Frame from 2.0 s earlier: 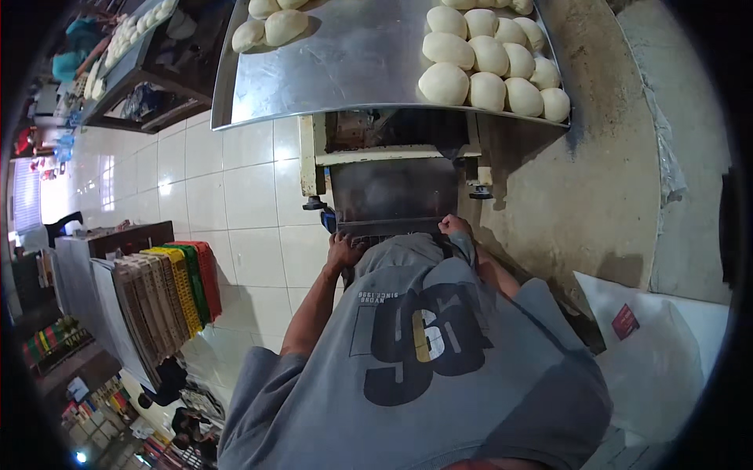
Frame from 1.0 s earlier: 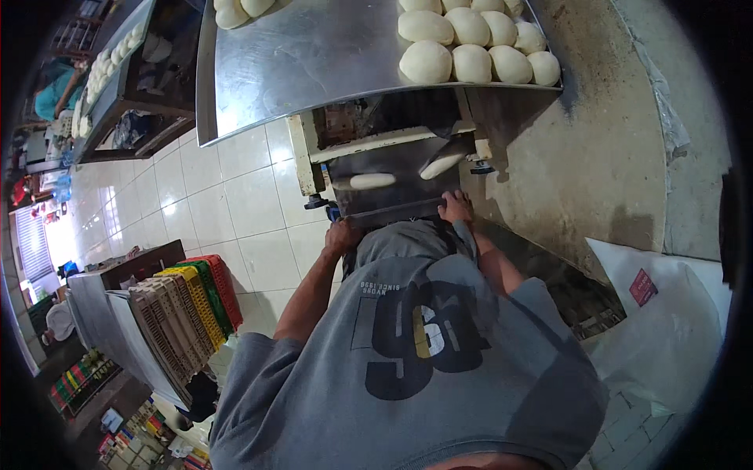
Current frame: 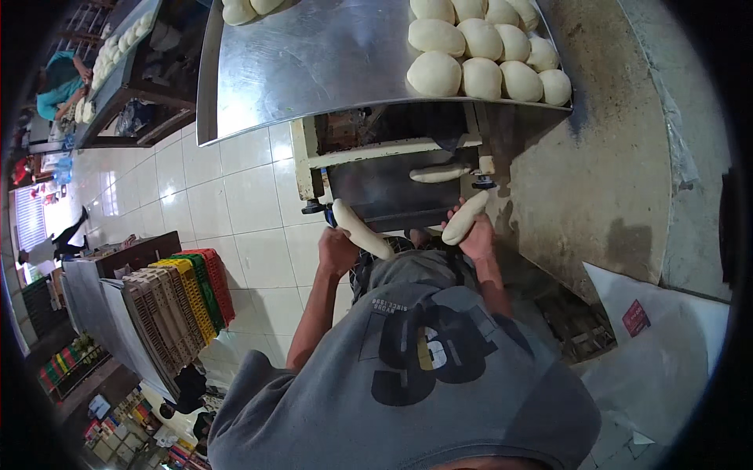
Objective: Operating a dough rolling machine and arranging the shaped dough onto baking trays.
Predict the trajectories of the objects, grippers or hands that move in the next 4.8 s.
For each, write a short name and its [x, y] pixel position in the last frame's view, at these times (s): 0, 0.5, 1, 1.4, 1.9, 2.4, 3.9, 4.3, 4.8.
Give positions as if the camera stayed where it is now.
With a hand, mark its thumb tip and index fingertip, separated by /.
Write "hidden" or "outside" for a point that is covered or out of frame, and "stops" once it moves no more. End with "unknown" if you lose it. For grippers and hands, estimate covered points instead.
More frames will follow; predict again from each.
dough log: [360, 229] [381, 212] [354, 200] [341, 231] [152, 154] [288, 250] [322, 252] [327, 211] [286, 81]
dough log: [466, 217] [426, 184] [455, 207] [439, 220] [286, 85] [255, 82] stops
dough log: [439, 173] [433, 190] [426, 208] [421, 223] [259, 104] [233, 94] stops
dough log: hidden hidden [381, 194] [382, 219] [227, 115] [209, 106] stops
dough log: hidden hidden hidden hidden hidden [365, 173] [340, 232] [366, 187] [309, 66]
dough log: hidden hidden hidden hidden hidden [439, 156] [432, 173] [433, 196] [369, 62]
dough log: hidden hidden hidden hidden hidden hidden [425, 157] [400, 195] [338, 64]
left hand: [346, 229]/[357, 216] [385, 226]/[378, 210] [377, 199]/[375, 182] [367, 233]/[356, 216] [187, 129]/[170, 123] [271, 225]/[281, 220] [340, 251]/[327, 238] [342, 202]/[331, 162] [302, 159]/[311, 157]
right hand: [470, 212]/[464, 200] [440, 183]/[429, 174] [452, 219]/[460, 201] [429, 229]/[432, 215] [309, 63]/[294, 67] [434, 185]/[431, 168] [438, 178]/[438, 166] [410, 169]/[399, 131] [432, 145]/[430, 150]

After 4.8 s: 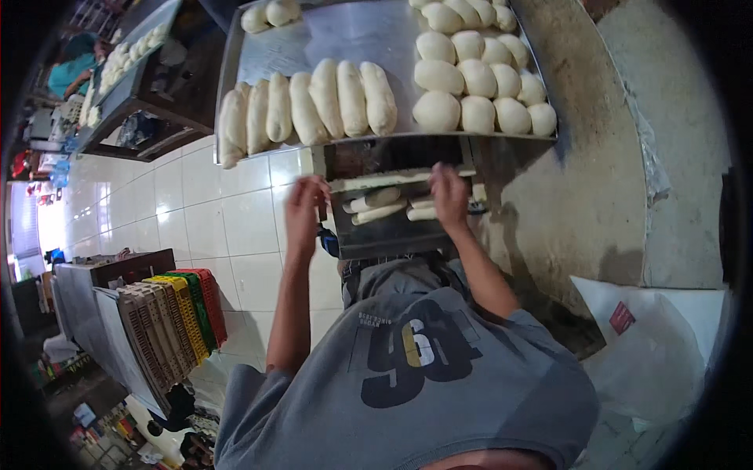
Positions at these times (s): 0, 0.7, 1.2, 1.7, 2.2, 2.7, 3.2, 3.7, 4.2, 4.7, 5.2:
bunch of dough logs: [406, 209] [398, 220] [383, 237] [249, 93] [252, 66] stops
bunch of dough logs: hidden hidden hidden [391, 211] [391, 211] [407, 209] [399, 213] [399, 213] [399, 213] [397, 211] [404, 220]
left hand: [314, 185]/[321, 184] [382, 222]/[383, 212] [347, 256]/[336, 243] [172, 93]/[183, 91] [357, 259]/[351, 265] [374, 224]/[365, 218] [365, 273]/[363, 259] [364, 262]/[360, 259] [364, 263]/[357, 258] [378, 234]/[367, 210] [385, 236]/[379, 229]
right hand: [430, 176]/[428, 180] [434, 224]/[425, 213] [425, 235]/[418, 213] [301, 32]/[289, 48] [439, 248]/[442, 252] [415, 217]/[420, 217] [422, 239]/[424, 237] [427, 237]/[429, 239] [427, 237]/[428, 240] [422, 219]/[423, 199] [423, 223]/[419, 204]

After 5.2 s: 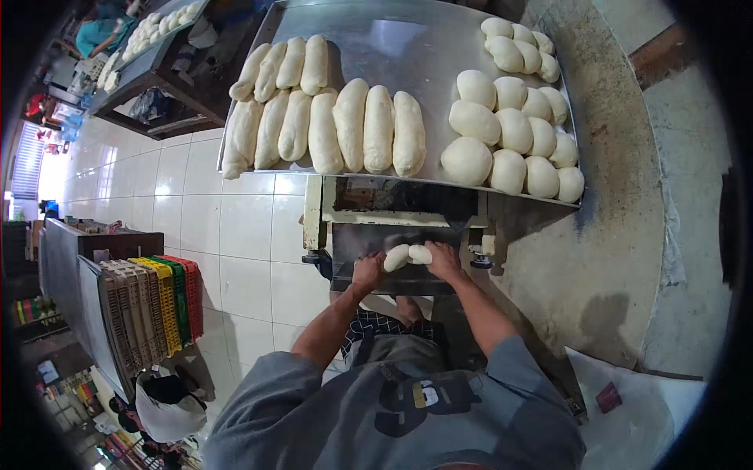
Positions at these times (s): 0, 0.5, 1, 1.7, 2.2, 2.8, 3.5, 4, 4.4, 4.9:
bunch of dough logs: [407, 256] [400, 273] [375, 56] [369, 64] stops
bunch of dough logs: hidden hidden hidden hidden [392, 245] [399, 271] [380, 284] [387, 284] [389, 255] [404, 276]
left hand: [385, 271]/[380, 262] [340, 297]/[330, 267] [281, 26]/[328, 24] [349, 298]/[340, 283] [373, 277]/[364, 262] [365, 254]/[364, 242] [350, 288]/[355, 286] [349, 317]/[341, 297] [371, 286]/[366, 267] [373, 266]/[368, 252]
right hand: [426, 265]/[426, 245] [460, 285]/[459, 258] [489, 46]/[455, 45] [437, 264]/[441, 270] [419, 266]/[428, 252] [425, 294]/[426, 278] [412, 287]/[419, 269] [420, 283]/[423, 264] [421, 259]/[415, 240] [433, 294]/[440, 283]

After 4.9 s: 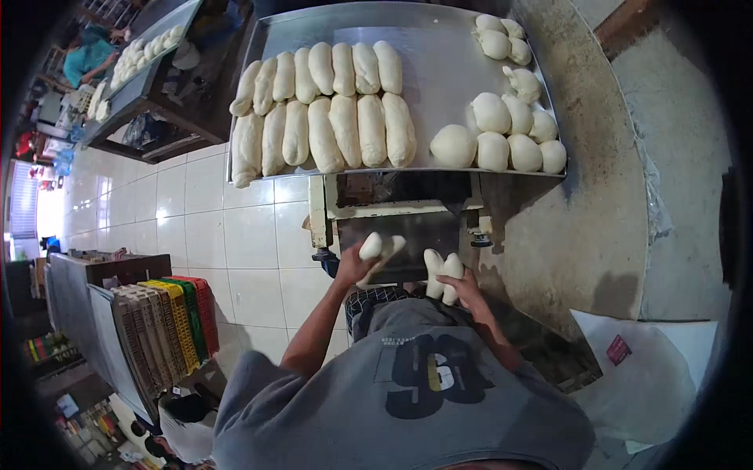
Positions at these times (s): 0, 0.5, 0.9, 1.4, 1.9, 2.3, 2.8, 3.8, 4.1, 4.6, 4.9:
bunch of dough logs: [409, 264] [321, 126] [285, 36] stops
bunch of dough logs: hidden hidden [401, 231] [401, 231] [410, 255] [407, 278] [407, 241] [376, 115] [366, 24] stops
left hand: [378, 258]/[372, 246] [205, 116]/[259, 90] [270, 195]/[282, 194] [367, 283]/[358, 271] [388, 268]/[387, 249] [400, 291]/[402, 279] [384, 262]/[379, 247] [257, 62]/[340, 48] [254, 106]/[259, 105] [375, 290]/[366, 289] [381, 269]/[374, 253]
right hand: [439, 277]/[444, 266] [391, 58]/[348, 68] [399, 195]/[397, 200] [430, 248]/[438, 235] [426, 266]/[424, 250] [418, 293]/[412, 276] [434, 248]/[436, 232] [455, 67]/[409, 80] [476, 117]/[464, 129] [438, 240]/[437, 230] [436, 242]/[432, 234]

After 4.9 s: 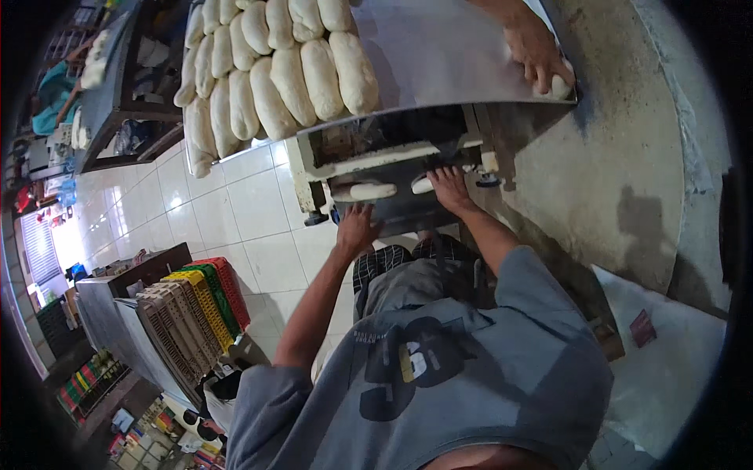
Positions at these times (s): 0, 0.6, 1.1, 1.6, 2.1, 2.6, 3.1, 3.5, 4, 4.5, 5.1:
bunch of dough logs: [398, 188] [408, 219] [389, 196] [415, 205] [430, 112] [429, 64] stops
bunch of dough logs: hidden hidden hidden hidden hidden [407, 180] [401, 193] [418, 234] [389, 206] [409, 199] [404, 167]
left hand: [378, 221]/[369, 206] [356, 227]/[353, 213] [364, 220]/[356, 212] [379, 206]/[372, 197] [318, 92]/[361, 73] [377, 232]/[375, 236] [385, 205]/[377, 186] [379, 242]/[379, 223] [372, 243]/[358, 229] [373, 201]/[372, 183] [370, 175]/[371, 143]
right hand: [436, 183]/[431, 175] [451, 205]/[449, 204] [430, 181]/[421, 170] [445, 213]/[451, 198] [540, 80]/[502, 68] [436, 196]/[438, 185] [430, 204]/[426, 186] [457, 231]/[443, 225] [433, 181]/[425, 173] [452, 219]/[454, 199] [468, 133]/[440, 121]

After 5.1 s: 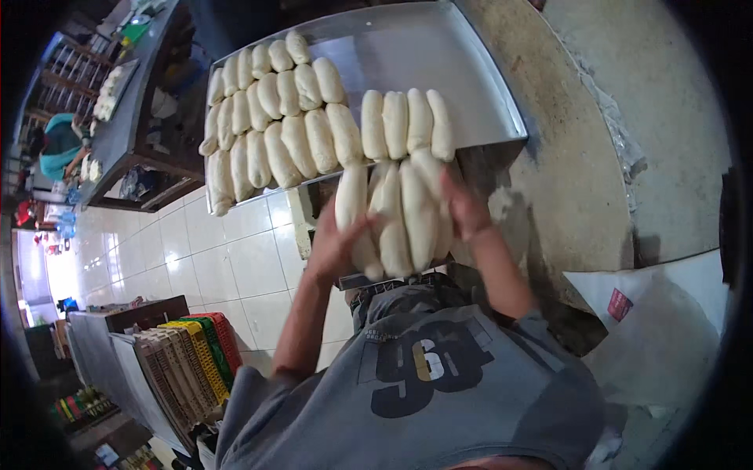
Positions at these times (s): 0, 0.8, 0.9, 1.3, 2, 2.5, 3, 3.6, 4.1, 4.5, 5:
bunch of dough logs: [394, 216] [389, 81] [389, 81] hidden hidden hidden hidden hidden hidden hidden hidden
bunch of dough logs: hidden [397, 229] [397, 229] [393, 245] [384, 236] [390, 261] [417, 122] [397, 76] [397, 76] [397, 76] hidden
dough log: hidden hidden hidden hidden hidden hidden [383, 237] [383, 237] [382, 242] [355, 291] [365, 243]
dough log: hidden hidden hidden hidden hidden hidden [434, 230] [425, 220] [424, 253] [431, 244] [415, 233]
left hand: [365, 209]/[366, 188] [380, 287]/[373, 286] [379, 275]/[371, 269] [372, 253]/[366, 237] [361, 254]/[357, 239] [363, 270]/[356, 261] [313, 85]/[358, 79] [383, 285]/[378, 280] [387, 252]/[385, 236] [347, 293]/[356, 280] [370, 244]/[375, 232]
right hand: [439, 176]/[419, 170] [420, 273]/[423, 266] [423, 254]/[424, 242] [433, 245]/[427, 237] [408, 231]/[405, 225] [415, 262]/[415, 243] [477, 75]/[450, 78] [426, 233]/[425, 223] [430, 269]/[432, 254] [429, 259]/[429, 245] [430, 236]/[422, 227]

